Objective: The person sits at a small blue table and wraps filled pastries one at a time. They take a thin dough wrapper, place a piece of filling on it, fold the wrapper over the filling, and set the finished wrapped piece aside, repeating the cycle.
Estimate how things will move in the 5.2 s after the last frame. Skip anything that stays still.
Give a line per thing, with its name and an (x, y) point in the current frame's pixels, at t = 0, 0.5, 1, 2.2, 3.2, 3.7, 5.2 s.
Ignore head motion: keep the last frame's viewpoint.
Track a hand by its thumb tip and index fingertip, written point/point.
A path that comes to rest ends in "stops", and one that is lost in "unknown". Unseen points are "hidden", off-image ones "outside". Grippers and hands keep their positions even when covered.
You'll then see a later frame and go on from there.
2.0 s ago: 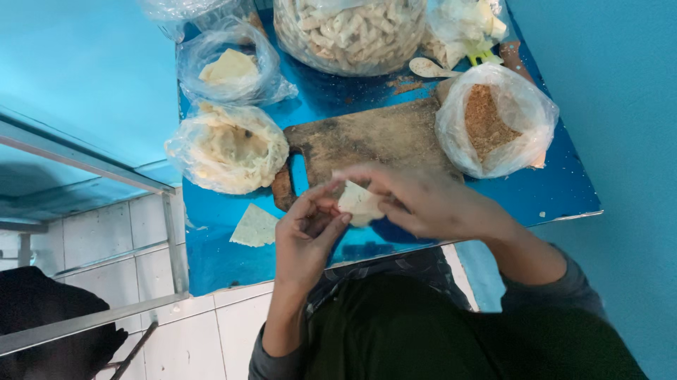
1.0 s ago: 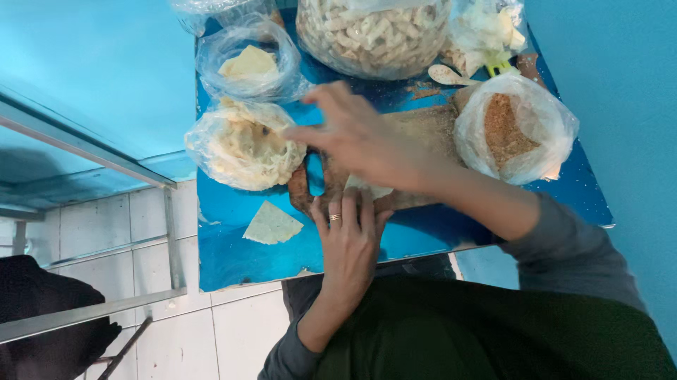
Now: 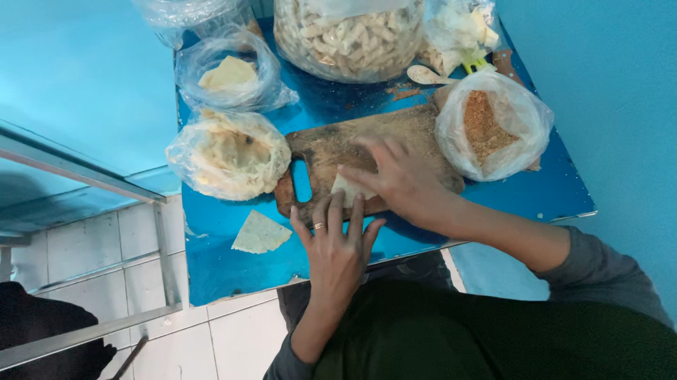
left hand: (379, 223)/(356, 197) (379, 226)/(356, 197) (322, 215)/(314, 207) (332, 208)/(325, 204) (333, 203)/(328, 188) (337, 200)/(334, 180) (343, 198)/(341, 186)
right hand: (361, 203)/(344, 169) (483, 134)/(491, 108) (470, 153)/(474, 123) (366, 205)/(354, 184) (379, 182)/(381, 148) (374, 186)/(376, 152) (365, 192)/(359, 168)

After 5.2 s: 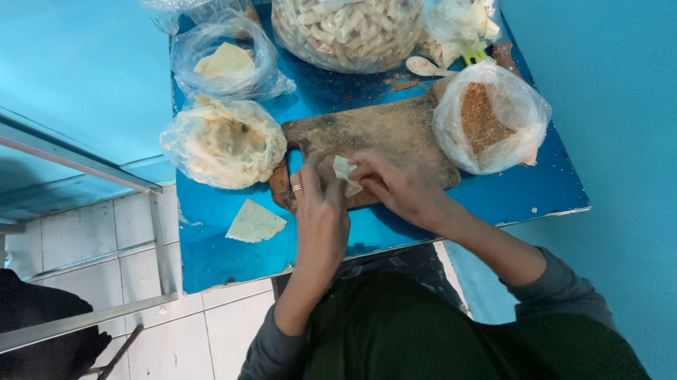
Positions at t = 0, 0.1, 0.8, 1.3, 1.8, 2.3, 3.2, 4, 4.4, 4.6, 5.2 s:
thin triangular dough wrapper: (346, 175) (346, 175) (341, 169) (337, 165) (339, 160) (347, 161) (346, 162) (338, 155) (333, 151) (337, 145) hidden
left hand: (339, 190)/(337, 177) (337, 195)/(337, 179) (332, 177)/(328, 162) (333, 177)/(334, 170) (334, 172)/(330, 160) (342, 185)/(337, 157) (340, 188)/(335, 157) (325, 150)/(323, 145) (303, 160)/(301, 147) (254, 196)/(251, 182) (252, 224)/(242, 217)
right hand: (362, 184)/(356, 159) (365, 186)/(356, 166) (346, 175)/(340, 151) (348, 173)/(349, 159) (351, 173)/(351, 162) (325, 122)/(288, 116) (369, 151)/(336, 152) (341, 145)/(339, 123) (339, 157)/(333, 137) (345, 144)/(343, 119) unknown

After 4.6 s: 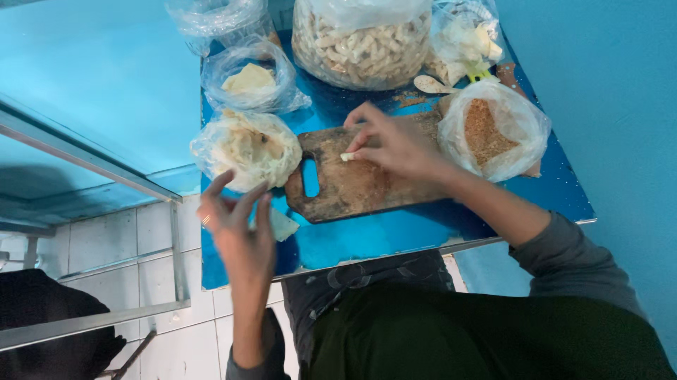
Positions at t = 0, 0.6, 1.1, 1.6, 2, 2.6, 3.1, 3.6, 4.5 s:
thin triangular dough wrapper: (281, 224) (277, 226) (352, 188) (344, 186) (340, 188) (345, 185) (362, 178) (363, 185) (341, 194)
left hand: (270, 201)/(267, 188) (266, 228)/(258, 222) (331, 192)/(321, 166) (341, 196)/(336, 192) (333, 196)/(325, 193) (327, 192)/(321, 194) (343, 179)/(341, 168) (339, 189)/(337, 185) (339, 209)/(337, 200)

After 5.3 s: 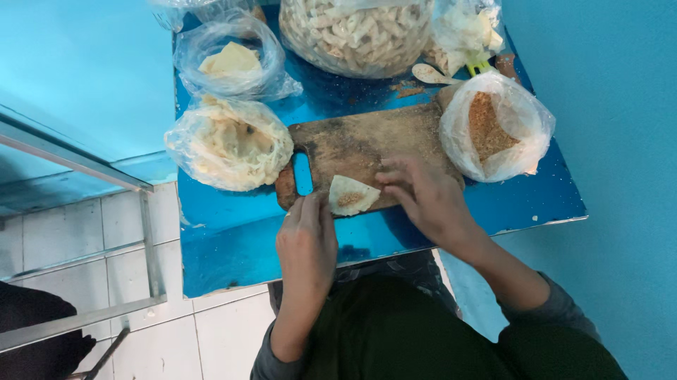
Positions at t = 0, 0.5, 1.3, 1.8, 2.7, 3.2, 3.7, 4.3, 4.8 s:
thin triangular dough wrapper: (351, 195) (351, 197) (345, 195) (342, 189) (340, 183) (340, 181) (340, 179) (335, 169) (337, 181)
left hand: (326, 208)/(325, 197) (330, 210)/(337, 192) (333, 223)/(335, 201) (340, 215)/(335, 201) (337, 195)/(335, 186) (336, 195)/(335, 182) (336, 188)/(333, 180) (281, 195)/(253, 170) (320, 209)/(305, 180)
right hand: (385, 190)/(386, 163) (375, 201)/(379, 169) (362, 206)/(357, 190) (355, 205)/(355, 191) (351, 195)/(352, 182) (352, 186)/(350, 176) (351, 184)/(349, 173) (336, 156)/(330, 135) (347, 186)/(337, 151)

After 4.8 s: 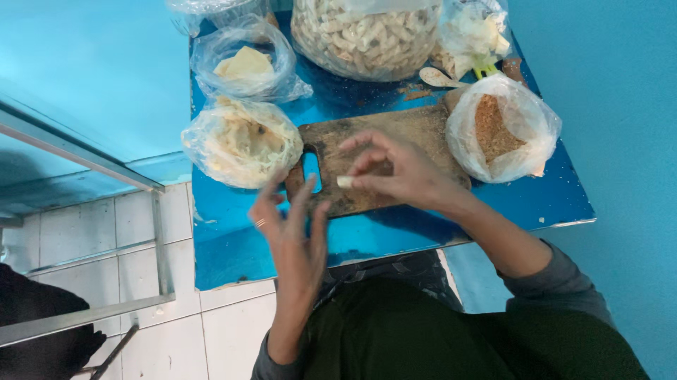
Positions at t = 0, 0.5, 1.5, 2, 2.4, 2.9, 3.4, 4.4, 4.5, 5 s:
thin triangular dough wrapper: (345, 182) (356, 205) hidden hidden hidden hidden hidden hidden hidden hidden
stack of dough wrappers: hidden hidden hidden (249, 67) (258, 45) (417, 147) (368, 130) (464, 205) (493, 183) (421, 190)
left hand: (327, 207)/(313, 179) (344, 215)/(341, 205) (276, 216)/(243, 198) (285, 216)/(253, 193) (287, 214)/(254, 192) (282, 214)/(251, 192) (293, 215)/(284, 196) (289, 217)/(283, 202) (288, 219)/(281, 203) (367, 231)/(354, 191)
right hand: (354, 186)/(344, 152) (378, 213)/(364, 163) outside (259, 80)/(212, 21) (256, 51)/(257, 30) (411, 147)/(405, 119) (359, 154)/(354, 131) (472, 205)/(468, 188) (486, 199)/(488, 179) (436, 190)/(437, 160)

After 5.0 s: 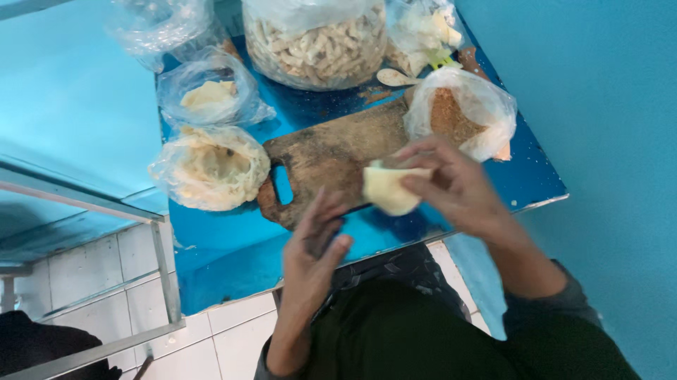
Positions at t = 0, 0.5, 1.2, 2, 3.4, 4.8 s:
stack of dough wrappers: (392, 189) (329, 209) (326, 221) (296, 244) (259, 252) (259, 252)
left hand: (344, 235)/(328, 198) (308, 222)/(323, 209) (331, 233)/(324, 215) (288, 255)/(284, 239) (339, 223)/(315, 199) (362, 216)/(331, 210)
right hand: (407, 187)/(403, 158) (343, 227)/(339, 204) (351, 225)/(351, 188) (339, 189)/(330, 157) (376, 149)/(364, 124) (357, 170)/(355, 143)

